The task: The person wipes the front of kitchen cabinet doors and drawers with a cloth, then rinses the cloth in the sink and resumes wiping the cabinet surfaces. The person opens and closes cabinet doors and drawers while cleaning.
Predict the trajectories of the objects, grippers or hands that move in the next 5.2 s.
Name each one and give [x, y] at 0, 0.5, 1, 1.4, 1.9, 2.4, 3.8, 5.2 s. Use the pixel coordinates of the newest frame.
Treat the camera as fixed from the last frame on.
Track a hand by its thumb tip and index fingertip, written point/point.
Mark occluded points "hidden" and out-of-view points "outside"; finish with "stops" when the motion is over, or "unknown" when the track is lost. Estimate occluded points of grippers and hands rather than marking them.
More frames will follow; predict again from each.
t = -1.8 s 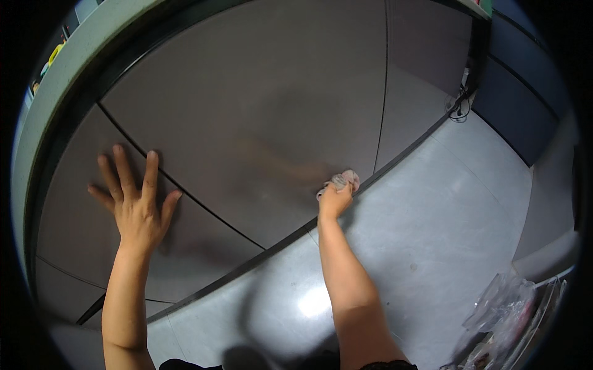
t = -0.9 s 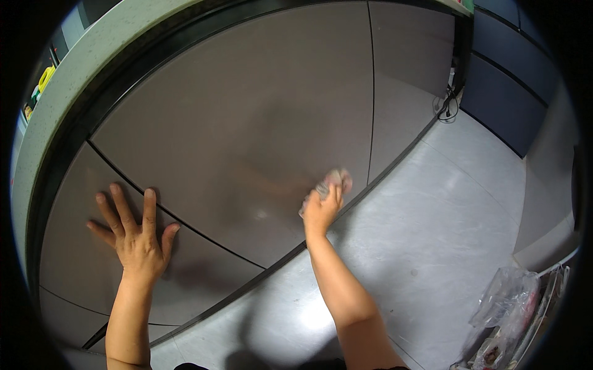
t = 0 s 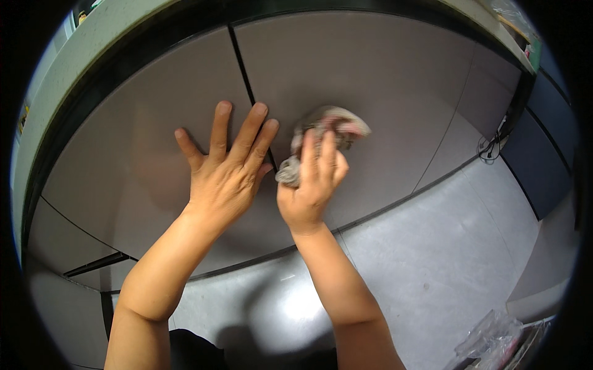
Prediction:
pink-grey cleaning cloth: [324, 137] [335, 215] [319, 224] [327, 171] [365, 165] [337, 228] [354, 217] [369, 202]
left hand: [262, 162]/[272, 119] [266, 205]/[294, 187] [254, 230]/[260, 204] [289, 173]/[314, 143] [311, 148]/[350, 114] [330, 115]/[376, 88] [305, 241]/[320, 226] [305, 243]/[321, 227]
right hand: [295, 166]/[311, 139] [329, 217]/[341, 205] [307, 230]/[314, 216] [308, 186]/[326, 168] [328, 176]/[354, 159] [340, 222]/[344, 218] [347, 215]/[361, 209] [360, 204]/[376, 192]

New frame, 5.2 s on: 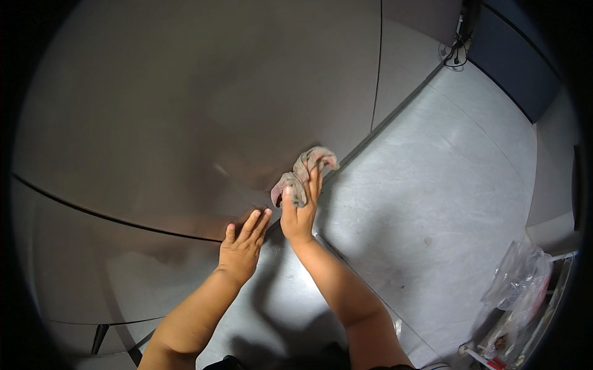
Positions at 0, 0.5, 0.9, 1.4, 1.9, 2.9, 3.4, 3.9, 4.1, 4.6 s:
pink-grey cleaning cloth: [303, 173] [332, 160] [348, 90] [270, 92] [283, 14] [318, 122] [316, 127] [239, 161] [261, 167] [254, 135]
left hand: [254, 244]/[265, 220] [263, 240]/[260, 204] [248, 254]/[238, 217] [244, 243]/[222, 199] [236, 252]/[217, 205] [245, 244]/[226, 196] [222, 238]/[190, 193] [195, 237]/[160, 200] [199, 237]/[164, 196] [197, 239]/[166, 199]
right hand: [290, 182]/[308, 155] [326, 155]/[337, 145] [347, 76]/[359, 67] [243, 120]/[269, 82] [267, 29]/[288, 2] [306, 113]/[322, 95] [301, 140]/[318, 119] [224, 191]/[220, 165] [245, 189]/[244, 165] [236, 163]/[231, 131]

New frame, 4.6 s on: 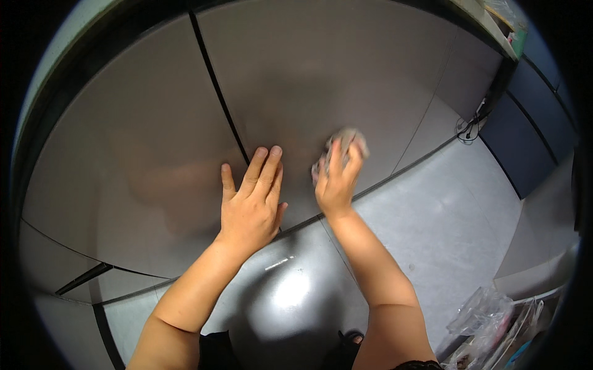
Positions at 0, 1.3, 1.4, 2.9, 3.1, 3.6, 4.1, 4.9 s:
pink-grey cleaning cloth: [343, 151] [318, 166] [317, 174] [332, 118] [320, 127] [338, 81] [367, 126] [344, 202]
left hand: [279, 205]/[278, 167] [279, 207]/[277, 169] [280, 207]/[279, 168] [280, 208]/[280, 169] [280, 206]/[282, 168] [278, 209]/[278, 172] [287, 212]/[289, 174] [282, 211]/[289, 174]
right hand: [319, 163]/[333, 143] [303, 179]/[304, 160] [303, 185]/[303, 166] [307, 140]/[317, 108] [292, 147]/[300, 117] [313, 92]/[336, 59] [367, 119]/[386, 109] [359, 195]/[354, 196]

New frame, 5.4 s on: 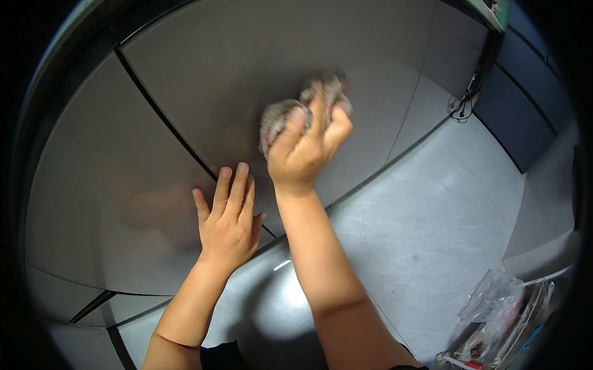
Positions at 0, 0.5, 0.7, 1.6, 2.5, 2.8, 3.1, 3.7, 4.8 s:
pink-grey cleaning cloth: [304, 109] [298, 235] [320, 200] [300, 251] [307, 241] [309, 220] [310, 217] [321, 211] [307, 230]
left hand: [259, 215]/[250, 177] [251, 213]/[253, 178] [248, 215]/[250, 180] [240, 210]/[242, 180] [237, 213]/[239, 179] [242, 212]/[244, 178] stops
right hand: [297, 112]/[323, 89] [318, 228]/[315, 229] [339, 202]/[334, 191] [309, 244]/[312, 242] [316, 231]/[311, 228] [309, 214]/[316, 209] [312, 211]/[318, 208] [322, 206]/[326, 203] [319, 217]/[317, 213]

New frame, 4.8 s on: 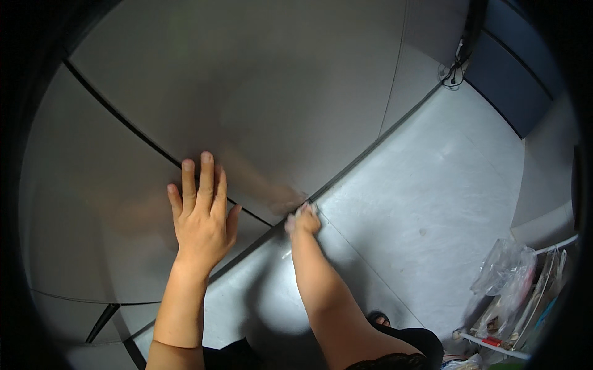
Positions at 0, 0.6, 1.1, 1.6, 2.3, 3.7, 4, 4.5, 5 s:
pink-grey cleaning cloth: [299, 216] [316, 198] [289, 207] [273, 213] [293, 218] [366, 153] [345, 171] [286, 245] [292, 234]
left hand: [224, 209]/[214, 168] [224, 209]/[213, 172] [224, 211]/[216, 171] [212, 208]/[212, 173] [210, 205]/[213, 171] [211, 221]/[201, 179] [217, 223]/[205, 178] [223, 220]/[212, 172] [225, 214]/[217, 170]
right hand: [310, 202]/[308, 198] [325, 187]/[317, 189] [284, 207]/[300, 200] [260, 217]/[281, 206] [303, 207]/[305, 204] [373, 141]/[368, 141] [352, 155]/[345, 156] [288, 223]/[287, 224] [294, 226]/[301, 214]

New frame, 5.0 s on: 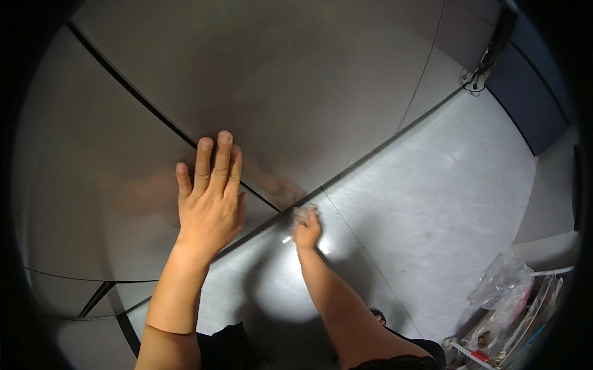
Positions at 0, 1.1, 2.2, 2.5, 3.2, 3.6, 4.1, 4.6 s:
pink-grey cleaning cloth: [302, 219] [313, 197] [263, 238] [254, 241] [257, 221] [205, 218] [246, 220] [198, 221]
left hand: [238, 193]/[236, 145] [238, 195]/[230, 145] [212, 236]/[226, 218] [204, 241]/[213, 227] [175, 224]/[175, 208] [123, 223]/[113, 211] [124, 214]/[118, 203] [123, 215]/[113, 203]
right hand: [305, 212]/[314, 200] [310, 191]/[311, 186] [251, 234]/[263, 230] [240, 238]/[254, 233] [252, 223]/[267, 217] [214, 220]/[227, 183] [262, 217]/[264, 202] [184, 238]/[183, 233]

